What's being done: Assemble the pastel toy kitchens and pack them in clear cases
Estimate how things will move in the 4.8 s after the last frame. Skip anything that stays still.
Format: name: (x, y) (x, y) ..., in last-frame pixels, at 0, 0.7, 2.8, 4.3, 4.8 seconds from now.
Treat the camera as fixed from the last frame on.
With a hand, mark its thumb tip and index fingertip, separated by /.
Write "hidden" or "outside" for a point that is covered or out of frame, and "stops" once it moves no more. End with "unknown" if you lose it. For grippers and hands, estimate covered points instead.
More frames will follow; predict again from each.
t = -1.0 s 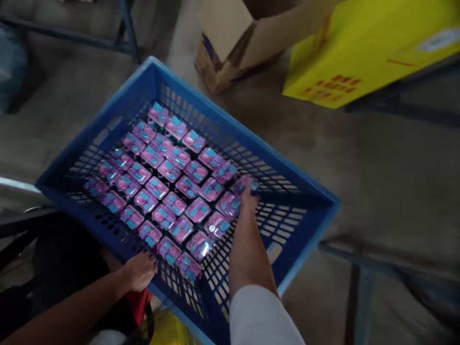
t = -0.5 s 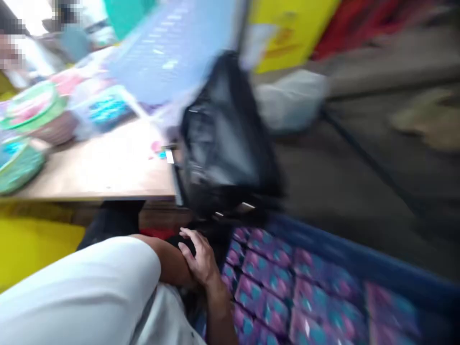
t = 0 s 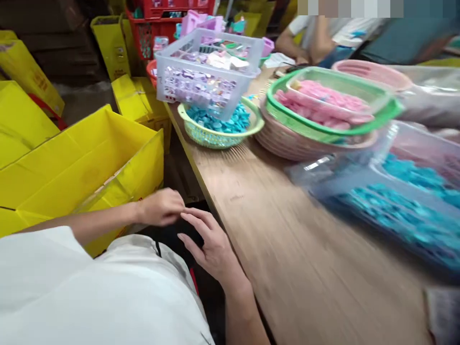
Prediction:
pink and teal toy kitchen: hidden hidden (89, 230) (149, 152) (203, 180)
pink and teal toy kitchen: hidden hidden (142, 180) (219, 158) (268, 174)
left hand: (179, 208)/(182, 202) (163, 187)/(163, 173) (103, 211)/(100, 212) (169, 167)/(183, 135) (176, 174)/(187, 175)
right hand: (184, 229)/(180, 214) (200, 193)/(201, 190) (131, 185)/(131, 183) (206, 164)/(204, 124) unknown

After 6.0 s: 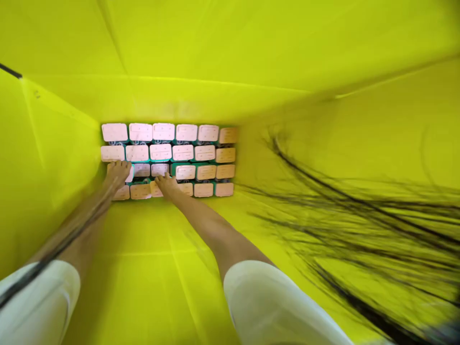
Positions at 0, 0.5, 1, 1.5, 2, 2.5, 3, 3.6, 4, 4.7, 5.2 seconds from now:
pink and teal toy kitchen: (162, 172) (203, 227) (280, 332) outside outside outside stops
pink and teal toy kitchen: (208, 172) (208, 172) (208, 172) (208, 172) (208, 172) (208, 172) (208, 172) outside outside outside outside
pink and teal toy kitchen: (124, 172) (185, 302) outside outside outside outside outside hidden hidden hidden hidden

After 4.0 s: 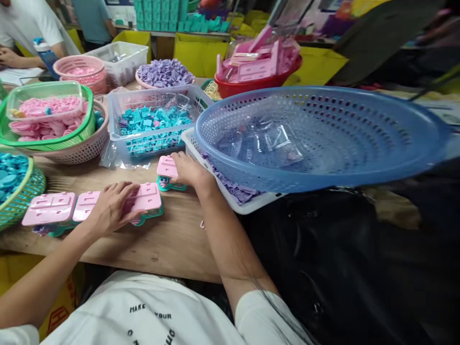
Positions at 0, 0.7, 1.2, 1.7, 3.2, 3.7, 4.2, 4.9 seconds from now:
pink and teal toy kitchen: (171, 172) (179, 194) stops
round blue colander basket: (309, 137) (309, 137) (295, 65) (146, 76) (146, 87) stops
left hand: (143, 209)/(138, 188) (173, 178)/(169, 169) (217, 120)/(225, 123) (177, 84)/(186, 104) (219, 167)/(218, 165) (234, 132)/(229, 132) unknown
right hand: (171, 180)/(169, 158) (190, 196)/(189, 175) (259, 169)/(245, 161) (239, 168)/(232, 160) (224, 178)/(222, 172) (233, 150)/(231, 153) (235, 133)/(229, 133) (243, 141)/(243, 142)

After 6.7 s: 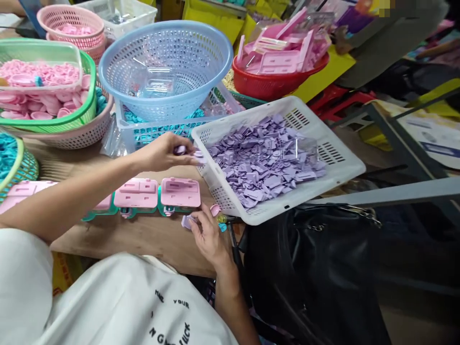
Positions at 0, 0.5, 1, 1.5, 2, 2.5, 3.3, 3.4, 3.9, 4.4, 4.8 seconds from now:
small purple toy door: (188, 222) (197, 190) (194, 183) (191, 185) (159, 179) (163, 179) (177, 186) (179, 187) (187, 192) stops
small purple toy door: (198, 154) (256, 144) (175, 140) (157, 165) (135, 173) (139, 174) (156, 182) (155, 182) (127, 182) hidden hidden
left hand: (198, 163)/(192, 162) (257, 147)/(244, 149) (167, 133)/(164, 146) (145, 166)/(148, 171) (143, 186)/(142, 185) (132, 189)/(145, 187) (145, 190)/(139, 189) (145, 190)/(139, 189) (110, 203)/(119, 169) (93, 201)/(100, 186) (96, 192)/(103, 190)
right hand: (193, 217)/(189, 220) (197, 187)/(195, 187) (190, 179)/(185, 179) (189, 185)/(184, 180) (149, 180)/(150, 181) (147, 180)/(147, 168) (147, 185)/(148, 192) (147, 185)/(148, 192) (104, 194)/(103, 192) (99, 195)/(101, 193) (100, 192)/(100, 190)

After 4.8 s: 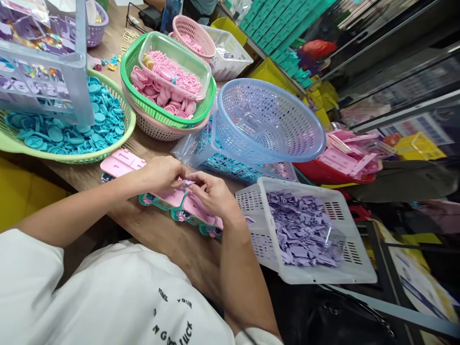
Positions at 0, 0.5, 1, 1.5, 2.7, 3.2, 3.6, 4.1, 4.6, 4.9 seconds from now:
round blue colander basket: (269, 122) (269, 122) (269, 122) (269, 122) (269, 122) (269, 122) (269, 122) (269, 122) (269, 122) (280, 107)
small purple toy door: (187, 182) (184, 178) (170, 170) (152, 160) (142, 167) hidden hidden hidden hidden (187, 175)
small purple toy door: hidden hidden hidden hidden hidden hidden (142, 159) (141, 161) (136, 146) (142, 153)
left hand: (181, 182)/(180, 182) (184, 185)/(175, 183) (186, 176)/(174, 167) (155, 168)/(161, 158) (139, 164)/(138, 167) (145, 168)/(140, 166) (142, 164)/(135, 158) (147, 164)/(135, 156) (142, 158)/(132, 147) (199, 125)/(204, 101)
right hand: (189, 185)/(185, 182) (182, 181)/(184, 188) (181, 181)/(182, 179) (152, 165)/(152, 159) (136, 174)/(141, 170) (135, 166)/(137, 165) (141, 160)/(140, 161) (143, 158)/(141, 160) (136, 153)/(138, 150) (250, 119)/(241, 112)

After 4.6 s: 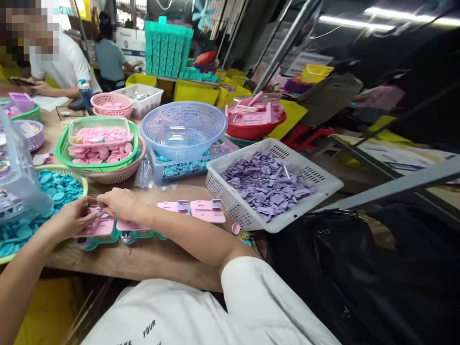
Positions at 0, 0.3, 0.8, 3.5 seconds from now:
round blue colander basket: (183, 129) (182, 128) (260, 122) (308, 178)
left hand: (103, 216)/(97, 211) (133, 170)/(129, 154) (194, 130)/(201, 104) unknown
right hand: (98, 214)/(101, 211) (163, 148)/(157, 145) (240, 144)/(234, 146) (186, 151)/(186, 149)

